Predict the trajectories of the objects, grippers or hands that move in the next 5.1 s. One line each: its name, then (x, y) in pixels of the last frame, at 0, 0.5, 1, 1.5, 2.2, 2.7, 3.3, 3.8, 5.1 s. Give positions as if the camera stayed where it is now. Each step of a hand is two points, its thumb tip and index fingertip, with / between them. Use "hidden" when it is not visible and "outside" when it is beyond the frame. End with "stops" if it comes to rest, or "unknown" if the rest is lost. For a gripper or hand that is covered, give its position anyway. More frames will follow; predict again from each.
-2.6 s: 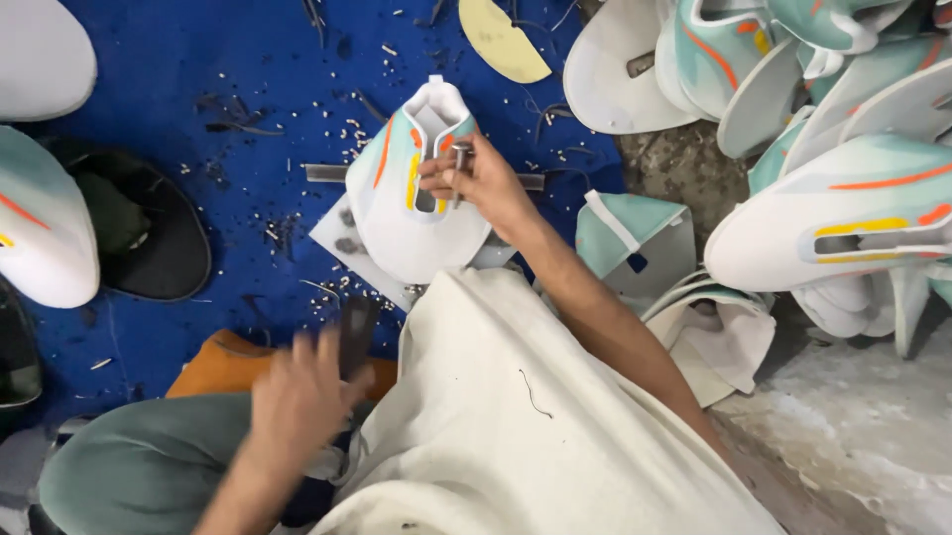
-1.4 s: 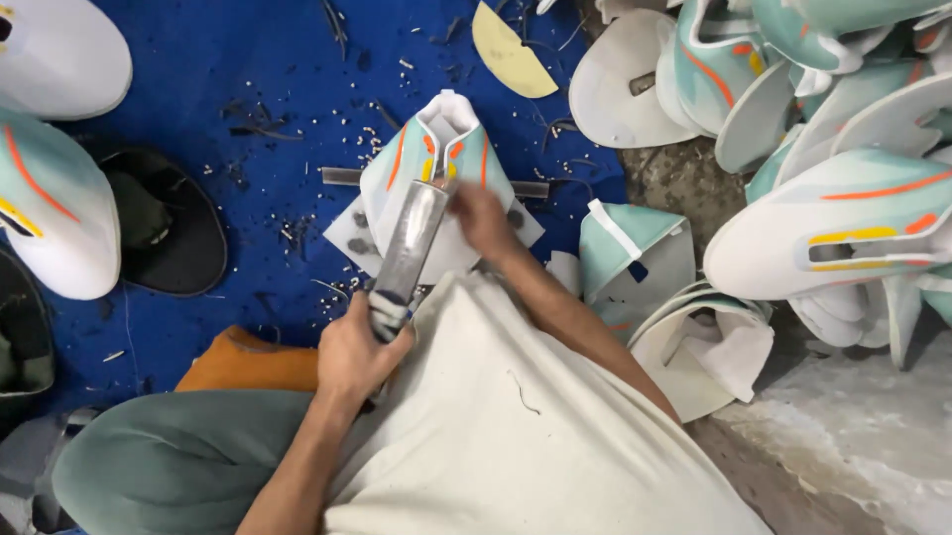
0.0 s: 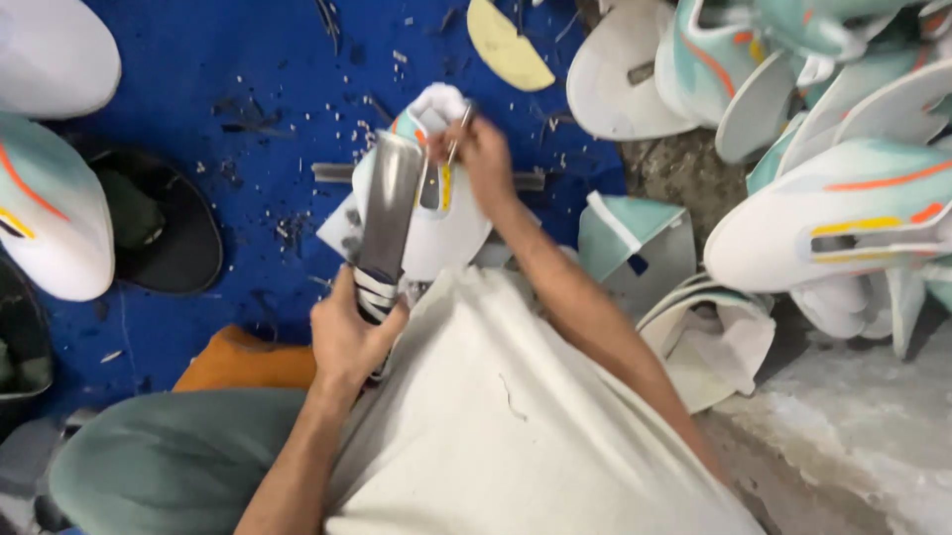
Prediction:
flat metal striking bar with wrapped handle: (385, 230) (402, 218) hidden (395, 220) (357, 229) (158, 371) (218, 278) (347, 239) (339, 218)
metal hole punch: (460, 134) (454, 128) (447, 122) (461, 113) (506, 94) (410, 157) (414, 159) (428, 158) (442, 121)
left hand: (404, 296)/(370, 284) (410, 281)/(374, 249) (396, 317)/(344, 288) (396, 293)/(358, 263) (380, 311)/(346, 299) (348, 376)/(289, 349) (362, 324)/(314, 296) (389, 299)/(356, 286) (385, 282)/(353, 270)
right hand: (454, 128)/(449, 137) (444, 160)/(431, 141) (434, 122)/(429, 119) (458, 99)/(450, 112) (512, 80)/(493, 90) (399, 170)/(401, 175) (402, 149)/(402, 156) (420, 154)/(419, 160) (434, 113)/(425, 119)

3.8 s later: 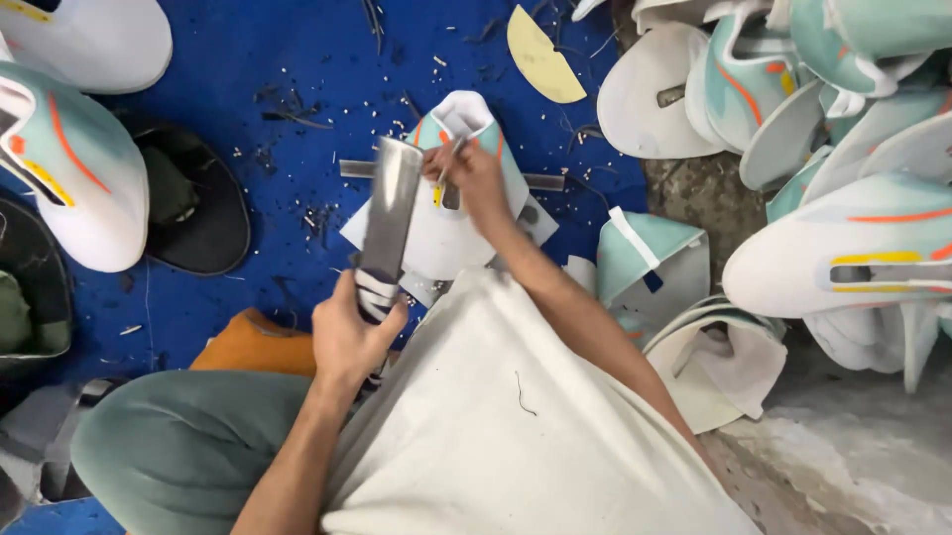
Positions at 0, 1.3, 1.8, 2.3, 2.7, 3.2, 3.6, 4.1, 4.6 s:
flat metal striking bar with wrapped handle: (387, 230) (382, 210) (260, 345) (286, 151) (376, 232) (340, 365) stops
metal hole punch: (449, 160) (465, 125) (439, 133) (451, 105) (476, 115) (595, 221) (685, 301) (616, 266) (521, 217)
white and teal shoe upper: (451, 204) (451, 204) (451, 204) (451, 204) (451, 204) (451, 204) (393, 10) hidden hidden
white and teal shoe upper: (653, 265) (653, 265) (653, 265) (653, 265) (653, 265) (653, 265) (666, 277) (525, 169) (432, 234)
left hand: (402, 297)/(371, 281) (400, 280)/(369, 265) (390, 284)/(360, 272) (380, 301)/(314, 268) (390, 299)/(351, 285) (313, 278)/(268, 249) (368, 53)/(328, 24) (391, 214)/(369, 159) (376, 265)/(393, 225)
right hand: (442, 156)/(440, 162) (458, 116)/(449, 122) (427, 138)/(425, 128) (439, 98)/(438, 105) (462, 125)/(458, 118) (543, 218)/(525, 204) (657, 284)/(672, 272) (510, 268)/(500, 249) (494, 238)/(486, 203)

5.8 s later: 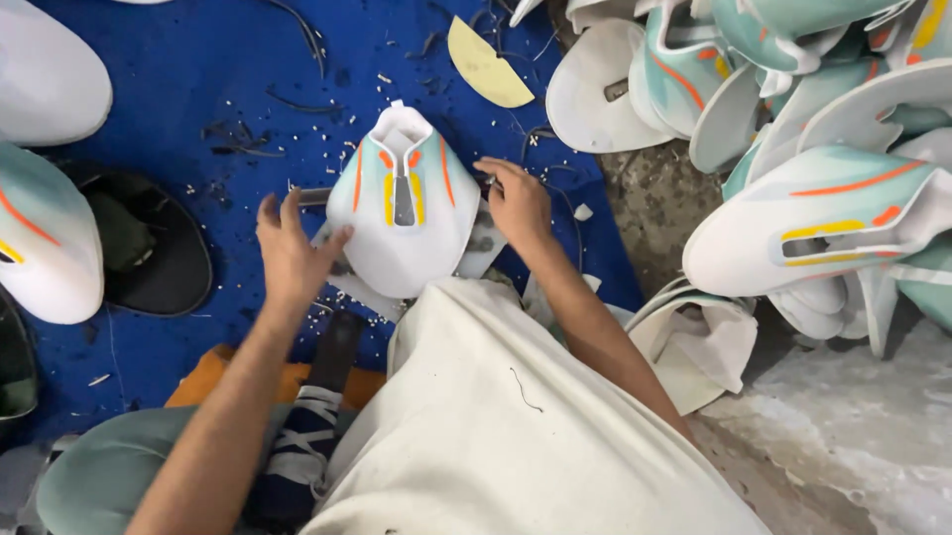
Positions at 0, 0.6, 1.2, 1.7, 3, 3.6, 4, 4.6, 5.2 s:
flat metal striking bar with wrapped handle: (321, 394) (321, 394) (340, 363) (212, 268) (334, 222) (331, 212) (394, 225) (409, 206) (342, 333)
metal hole punch: (491, 181) (523, 174) (441, 183) (433, 205) (442, 154) (453, 148) (464, 137) (459, 143) (454, 149)
left hand: (349, 237)/(318, 202) (370, 247)/(332, 193) (345, 408)/(320, 350) (322, 396)/(145, 312) (384, 319)/(344, 294) (381, 306)/(336, 279) (406, 294)/(375, 273) (410, 286)/(377, 274) (415, 309)/(353, 276)
right hand: (496, 190)/(478, 168) (507, 180)/(503, 165) (433, 191)/(430, 193) (432, 212)/(412, 195) (433, 156)/(427, 160) (443, 143)/(436, 149) (446, 134)/(441, 143) (436, 161)/(435, 148) (439, 144)/(433, 140)

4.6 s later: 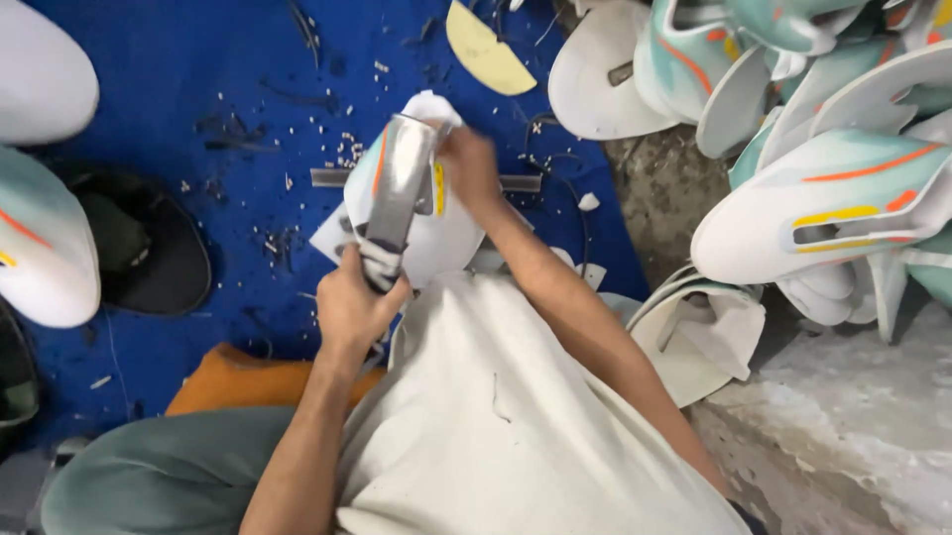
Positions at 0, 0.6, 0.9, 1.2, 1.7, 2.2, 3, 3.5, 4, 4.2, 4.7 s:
flat metal striking bar with wrapped handle: (396, 205) (253, 406) (340, 253) (314, 268) (388, 245) (232, 455) (358, 233) (370, 225) (287, 299) (341, 216) (272, 300)
metal hole punch: (454, 129) (449, 136) (512, 101) (409, 171) (407, 171) (405, 171) (419, 150) (414, 151) (408, 152) (423, 118) (404, 136)
left hand: (406, 279)/(371, 268) (406, 312)/(340, 279) (377, 320)/(344, 312) (363, 335)/(334, 326) (393, 316)/(354, 279) (367, 344)/(338, 329) (387, 295)/(353, 288) (383, 288)/(350, 278) (378, 287)/(343, 267) (377, 281)/(349, 268) (373, 274)/(336, 254)
right hand: (431, 148)/(430, 134) (433, 131)/(427, 127) (499, 101)/(483, 109) (393, 184)/(389, 186) (399, 208)/(386, 189) (396, 175)/(395, 181) (405, 149)/(411, 152) (408, 172)/(400, 160) (397, 151)/(392, 141) (409, 118)/(402, 127) (393, 139)/(392, 124)

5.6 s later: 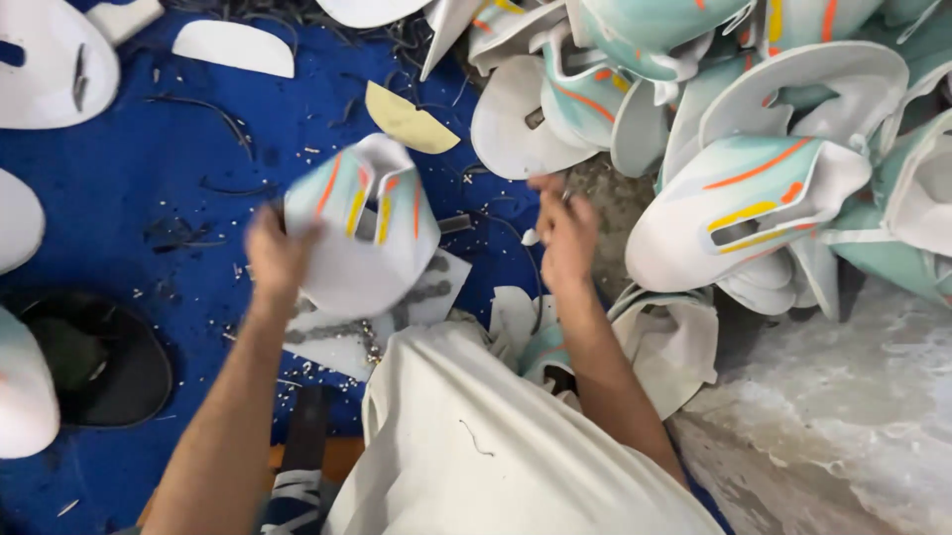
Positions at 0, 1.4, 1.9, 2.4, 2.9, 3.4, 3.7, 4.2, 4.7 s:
flat metal striking bar with wrapped handle: (300, 461) (300, 461) (300, 461) (278, 461) (61, 467) (207, 383) outside outside (141, 370)
metal hole punch: (562, 198) hidden hidden (367, 246) (368, 273) (370, 233) (362, 241) (358, 218) (360, 203)
white and teal shoe upper: hidden (335, 254) (334, 276) (340, 281) stops
left hand: (320, 226)/(285, 215) (297, 316)/(317, 275) (348, 382)/(349, 347) (321, 496)/(269, 444) (292, 501)/(156, 435) (325, 406)/(284, 400) (318, 437)/(262, 432) (287, 431)/(219, 417) (312, 385)/(267, 371)
right hand: (548, 195)/(539, 190) (400, 230)/(379, 199) (398, 252)/(402, 243) (356, 258)/(354, 250) (357, 284)/(345, 265) (360, 228)/(357, 239) (353, 252)/(357, 253) (345, 225)/(346, 228) (347, 201)/(343, 207)

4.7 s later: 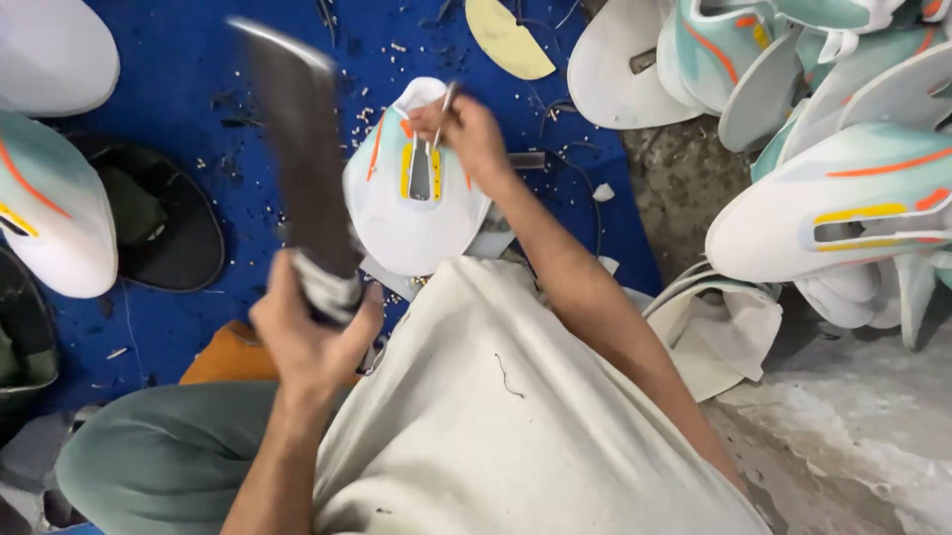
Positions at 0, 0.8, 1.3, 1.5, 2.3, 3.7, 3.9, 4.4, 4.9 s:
flat metal striking bar with wrapped handle: hidden hidden hidden (265, 195) (182, 236) hidden (272, 235) hidden hidden
metal hole punch: (443, 114) (450, 106) (463, 95) (454, 99) (416, 150) (420, 124) (411, 159) (421, 113) (427, 100)
left hand: (376, 287)/(334, 262) (375, 310)/(314, 276) (395, 273)/(356, 243) (383, 291)/(328, 261) (353, 333)/(305, 314) (359, 326)/(299, 297) (384, 284)/(345, 254) (373, 329)/(299, 287) (367, 288)/(324, 272)
right hand: (431, 109)/(425, 115) (431, 107)/(433, 112) (456, 82)/(448, 95) (439, 99)/(435, 104) (401, 154)/(398, 155) (404, 125)/(403, 130) (399, 166)/(397, 147) (404, 118)/(400, 117) (417, 93)/(416, 107)

